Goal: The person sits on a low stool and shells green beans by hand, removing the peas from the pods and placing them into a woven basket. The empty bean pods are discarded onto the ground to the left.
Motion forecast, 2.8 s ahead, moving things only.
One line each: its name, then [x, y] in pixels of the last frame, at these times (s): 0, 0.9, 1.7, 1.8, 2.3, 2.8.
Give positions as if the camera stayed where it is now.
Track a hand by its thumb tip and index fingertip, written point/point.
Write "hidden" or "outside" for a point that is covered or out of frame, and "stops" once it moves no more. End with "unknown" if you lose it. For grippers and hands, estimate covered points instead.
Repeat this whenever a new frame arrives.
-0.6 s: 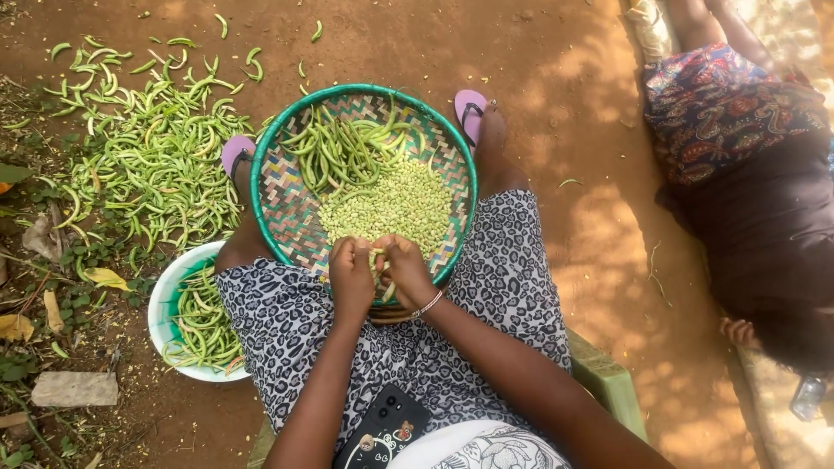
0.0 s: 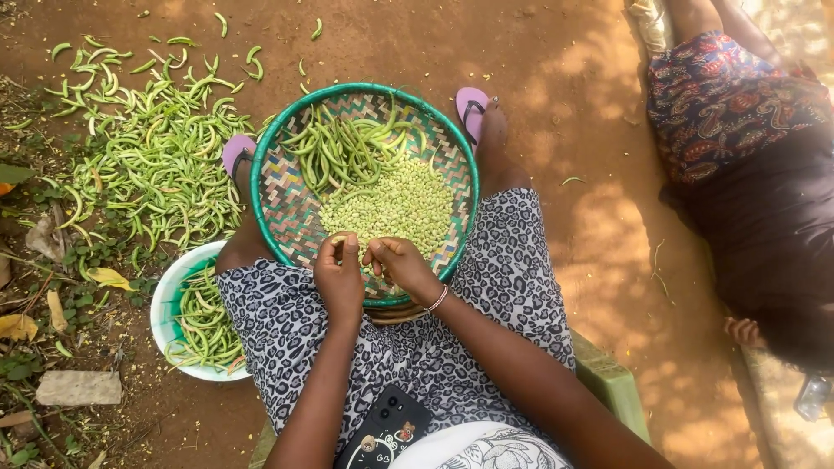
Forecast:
green bean pod: [364, 251] [380, 265] [373, 247] [374, 246] [379, 258] [373, 267]
left hand: [347, 237]/[354, 239] [360, 239]/[365, 242] [361, 242]/[367, 261] [364, 241]/[368, 261] [366, 242]/[373, 257] [358, 251]/[367, 265]
right hand: [372, 237]/[367, 257] [380, 239]/[384, 256] [375, 231]/[376, 249] [378, 233]/[379, 251] [374, 237]/[396, 259] [375, 237]/[372, 276]

